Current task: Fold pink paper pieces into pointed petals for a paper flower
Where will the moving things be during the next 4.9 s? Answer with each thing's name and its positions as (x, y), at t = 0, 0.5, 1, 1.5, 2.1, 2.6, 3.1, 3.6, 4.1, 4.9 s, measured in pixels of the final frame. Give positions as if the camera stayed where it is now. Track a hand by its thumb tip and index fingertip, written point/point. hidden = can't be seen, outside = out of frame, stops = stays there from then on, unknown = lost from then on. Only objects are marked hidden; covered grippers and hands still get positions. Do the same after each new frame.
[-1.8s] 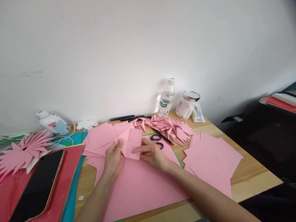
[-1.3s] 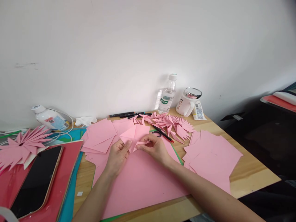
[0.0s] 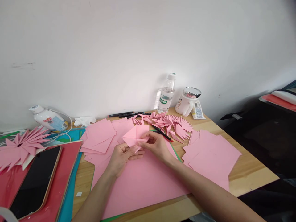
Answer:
small folded pink paper piece: (136, 136) (137, 137) (138, 137) (138, 137) (137, 137) (137, 138) (136, 139) (133, 134) (130, 144) (131, 143)
left hand: (139, 147)/(138, 151) (140, 146)/(142, 151) (139, 146)/(144, 151) (141, 148)/(146, 152) (143, 150)/(147, 150) (141, 151)/(144, 155) (140, 150)/(140, 156) (126, 137)/(130, 140) (127, 137)/(130, 138) (136, 144)/(136, 141)
right hand: (139, 143)/(142, 140) (139, 144)/(147, 128) (139, 143)/(143, 133) (140, 143)/(143, 132) (138, 143)/(143, 133) (140, 152)/(142, 136) (148, 139)/(146, 123) (143, 139)/(141, 139) (140, 153)/(135, 149) (137, 155)/(140, 154)

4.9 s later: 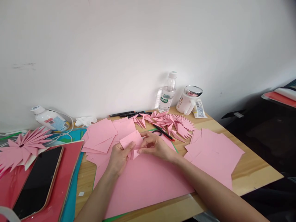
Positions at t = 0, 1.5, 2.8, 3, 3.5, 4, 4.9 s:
small folded pink paper piece: (132, 142) (136, 135) stops
left hand: (137, 143)/(137, 141) (139, 145)/(140, 142) (140, 146)/(142, 142) (139, 145)/(141, 144) stops
right hand: (139, 154)/(142, 153) (142, 142)/(143, 140) (143, 142)/(141, 139) (142, 142)/(139, 140) stops

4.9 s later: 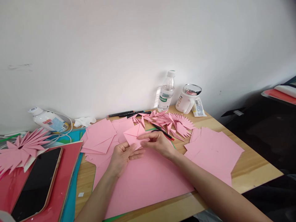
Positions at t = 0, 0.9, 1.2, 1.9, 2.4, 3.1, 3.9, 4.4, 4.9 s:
small folded pink paper piece: (135, 136) (136, 137) (136, 137) (134, 136) (135, 133) (134, 134) (142, 152) (142, 153) (145, 169)
left hand: (139, 145)/(140, 145) (141, 148)/(140, 148) (141, 148)/(141, 147) (141, 148)/(139, 144) (139, 146)/(139, 143) (138, 145)/(139, 143) (135, 144)/(138, 145) (141, 149)/(137, 146) (137, 167)/(138, 159)
right hand: (142, 144)/(138, 139) (142, 148)/(138, 141) (145, 147)/(140, 139) (144, 144)/(141, 141) (143, 143)/(143, 139) (142, 140)/(142, 139) (143, 141)/(142, 141) (154, 154)/(140, 153) (158, 184)/(153, 184)

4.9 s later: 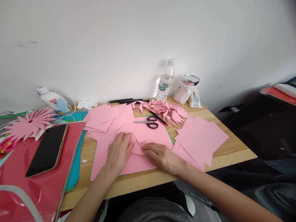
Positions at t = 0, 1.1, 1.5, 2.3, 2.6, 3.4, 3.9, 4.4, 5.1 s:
left hand: (132, 143)/(133, 137) (133, 146)/(136, 147) (131, 169)/(139, 154) (142, 175)/(139, 155) (142, 175)/(139, 155) (143, 172)/(139, 155) (145, 161)/(139, 151) (154, 169)/(140, 150) (143, 174)/(144, 151)
right hand: (148, 156)/(144, 156) (139, 143)/(138, 145) (140, 144)/(138, 146) (140, 144)/(137, 147) (140, 144)/(137, 146) (141, 144)/(137, 147) (142, 145)/(142, 145) (145, 147)/(147, 147) (141, 148)/(137, 151)

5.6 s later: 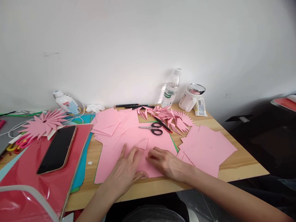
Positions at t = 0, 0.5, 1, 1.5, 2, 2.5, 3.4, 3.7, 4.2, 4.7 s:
small folded pink paper piece: (142, 148) (144, 150) (145, 151) (144, 150) (146, 152) (147, 152) (145, 152) (145, 151) (147, 151) (148, 151)
left hand: (148, 173)/(145, 155) (142, 163)/(145, 155) (143, 161)/(145, 152) (143, 159)/(144, 150) (143, 161)/(145, 151) (135, 161)/(147, 154) (140, 158)/(147, 154) (143, 159)/(147, 154) (147, 162)/(148, 152) (147, 164)/(149, 151)
right hand: (152, 164)/(153, 168) (151, 144)/(150, 139) (149, 145)/(145, 144) (150, 155)/(142, 151) (154, 155)/(147, 154) (155, 156)/(146, 151) (154, 156)/(146, 153) (154, 157)/(146, 155) (154, 157)/(149, 156) (157, 156)/(148, 152)

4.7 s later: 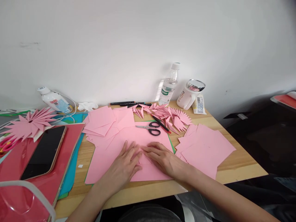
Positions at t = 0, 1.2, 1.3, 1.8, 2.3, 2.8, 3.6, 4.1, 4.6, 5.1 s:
small folded pink paper piece: (142, 153) (142, 153) (143, 152) (145, 156) (147, 156) (135, 140) (129, 130) stops
left hand: (141, 167)/(143, 152) (141, 165)/(144, 153) (142, 165)/(144, 153) (144, 165)/(143, 155) (142, 153)/(142, 155) (138, 139)/(127, 146) (129, 129)/(127, 126) (129, 129)/(128, 129) (128, 128)/(128, 126) (128, 129)/(128, 126)
right hand: (151, 159)/(142, 154) (152, 159)/(142, 154) (150, 158)/(142, 154) (156, 161)/(149, 158) (162, 160)/(152, 151) (141, 140)/(144, 131) (131, 128)/(131, 126) (132, 127)/(131, 129) (133, 126)/(133, 126) (133, 127)/(134, 125)

